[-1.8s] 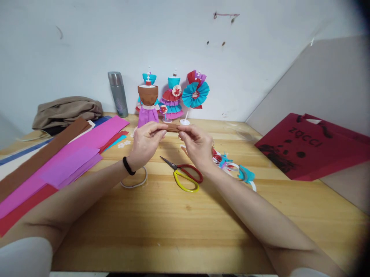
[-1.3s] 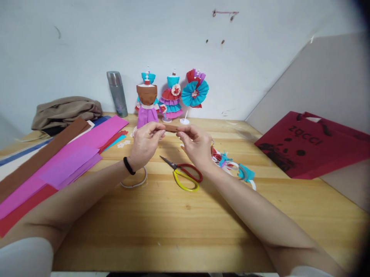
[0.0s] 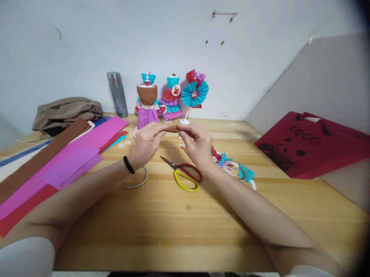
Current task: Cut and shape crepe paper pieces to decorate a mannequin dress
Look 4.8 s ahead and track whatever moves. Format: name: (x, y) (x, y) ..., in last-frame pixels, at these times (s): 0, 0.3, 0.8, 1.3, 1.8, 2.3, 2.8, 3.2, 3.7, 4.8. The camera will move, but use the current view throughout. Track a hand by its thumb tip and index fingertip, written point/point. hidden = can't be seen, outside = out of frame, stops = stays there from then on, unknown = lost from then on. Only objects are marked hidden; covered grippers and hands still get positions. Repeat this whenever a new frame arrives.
brown crepe paper piece: (172, 128) (172, 128) (171, 128) (173, 130) (174, 132) (168, 136) (169, 140) (172, 139) (154, 113) (166, 136)
left hand: (164, 130)/(173, 127) (164, 130)/(173, 127) (165, 129)/(173, 130) (168, 132)/(168, 131) (171, 135)/(168, 134) (167, 122)/(174, 134) (171, 134)/(175, 140) (167, 138)/(172, 142) (148, 114)/(153, 118) (163, 132)/(161, 137)
right hand: (180, 132)/(175, 128) (180, 132)/(175, 127) (180, 133)/(176, 132) (179, 134)/(180, 132) (181, 133)/(179, 128) (178, 134)/(176, 130) (175, 138)/(172, 132) (181, 135)/(176, 131) (156, 171)/(143, 172) (176, 158)/(165, 157)

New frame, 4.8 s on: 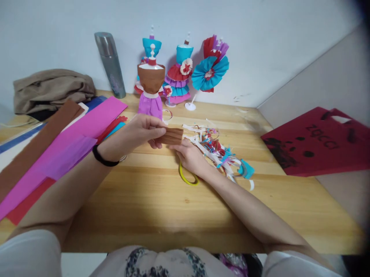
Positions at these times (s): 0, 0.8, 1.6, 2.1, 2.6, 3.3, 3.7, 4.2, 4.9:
brown crepe paper piece: (171, 136) (169, 132) (169, 133) (170, 135) (170, 137) (174, 141) (173, 140) (167, 138) (169, 148)
scissors with red and yellow handles: (187, 171) (176, 161) (176, 161) (176, 161) (176, 161) (176, 161) (176, 161) (186, 164) (207, 158)
left hand: (168, 130)/(166, 138) (168, 128)/(164, 133) (163, 129)/(163, 133) (165, 131)/(163, 136) (165, 133)/(165, 137) (174, 141)/(174, 143) (173, 139)/(170, 143) (163, 136)/(164, 139) (173, 142)/(168, 148)
right hand: (178, 151)/(167, 149) (212, 133)/(204, 134) (209, 156)/(201, 161) (212, 149)/(205, 151) (205, 142)/(196, 143) (174, 142)/(175, 135) (176, 138)/(176, 134) (179, 167)/(186, 172) (171, 146)/(174, 148)

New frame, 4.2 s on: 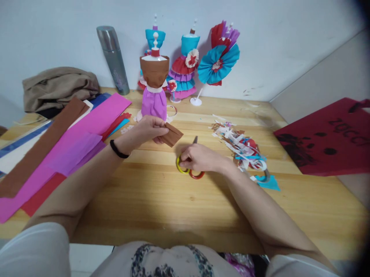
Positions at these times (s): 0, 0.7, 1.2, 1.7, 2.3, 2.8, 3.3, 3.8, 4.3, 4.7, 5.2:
brown crepe paper piece: (171, 135) (173, 145) (170, 141) (171, 140) (174, 144) (181, 140) (179, 155) (178, 154) (179, 146) (178, 139) (182, 138)
scissors with red and yellow handles: (191, 161) (206, 158) stops
left hand: (168, 132)/(168, 135) (178, 139)/(173, 145) (173, 132)/(171, 139) (169, 131)/(168, 139) (171, 137)/(168, 143) (185, 143)/(181, 149) (185, 158)/(170, 160) (183, 157)/(171, 160) (183, 146)/(176, 151) (185, 138)/(180, 143) (185, 138)/(184, 138)
right hand: (184, 164)/(191, 170) (175, 143)/(179, 144) (179, 142)/(179, 142) (179, 149)/(180, 146) (174, 150)/(178, 149) (180, 141)/(190, 146) (186, 139)/(189, 142) (189, 133)/(192, 137) (233, 127)/(232, 130) (204, 125)/(208, 134) (187, 135)/(194, 138)

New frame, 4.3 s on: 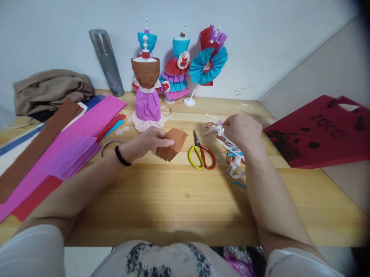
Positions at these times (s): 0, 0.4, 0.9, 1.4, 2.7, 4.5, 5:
brown crepe paper piece: (172, 145) (171, 138) (176, 137) (182, 135) (176, 136) (171, 137) (167, 156)
left hand: (176, 144)/(170, 150) (178, 137)/(174, 142) (178, 136)/(178, 136) (183, 141)/(185, 134) (179, 142)/(176, 142) unknown
right hand: (225, 126)/(224, 129) (196, 124)/(201, 132) (180, 134)/(187, 137) (184, 129)/(190, 133) (176, 138)/(178, 138) (172, 137)/(178, 140) (170, 156)/(177, 156)

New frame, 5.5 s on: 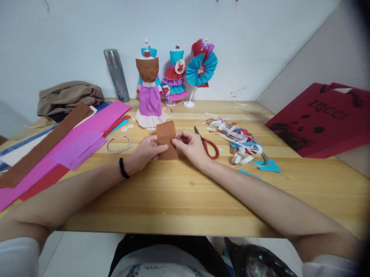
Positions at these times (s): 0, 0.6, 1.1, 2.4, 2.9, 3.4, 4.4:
brown crepe paper piece: (166, 140) (172, 141) (169, 139) (177, 136) (171, 143) (168, 124) (180, 114)
left hand: (173, 146)/(172, 143) (172, 147)/(168, 151) (171, 144)/(167, 148) (174, 150)/(170, 157) (170, 140)/(171, 146) (169, 115)/(159, 124) (177, 112)/(181, 94)
right hand: (172, 140)/(176, 141) (176, 139)/(181, 140) (173, 141)/(178, 140) (174, 141)/(176, 138) (170, 145)/(172, 142) (183, 115)/(189, 111) (179, 112)/(180, 95)

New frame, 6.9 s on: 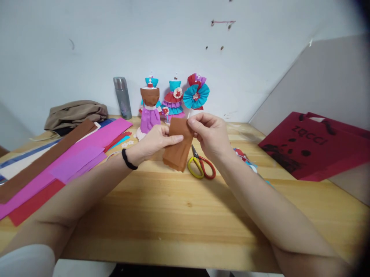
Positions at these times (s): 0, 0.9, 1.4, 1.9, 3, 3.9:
brown crepe paper piece: (179, 144) (181, 143) (174, 137) (173, 136) (177, 144) (172, 142)
left hand: (189, 138)/(185, 141) (185, 156)/(187, 152) (179, 143)/(179, 139) (177, 139)/(176, 139) (186, 151)/(187, 146) (180, 141)/(176, 139)
right hand: (184, 118)/(190, 126) (190, 116)/(194, 122) (175, 137)/(178, 136) (174, 140)/(179, 140) (177, 145)/(177, 141) (181, 138)/(182, 143)

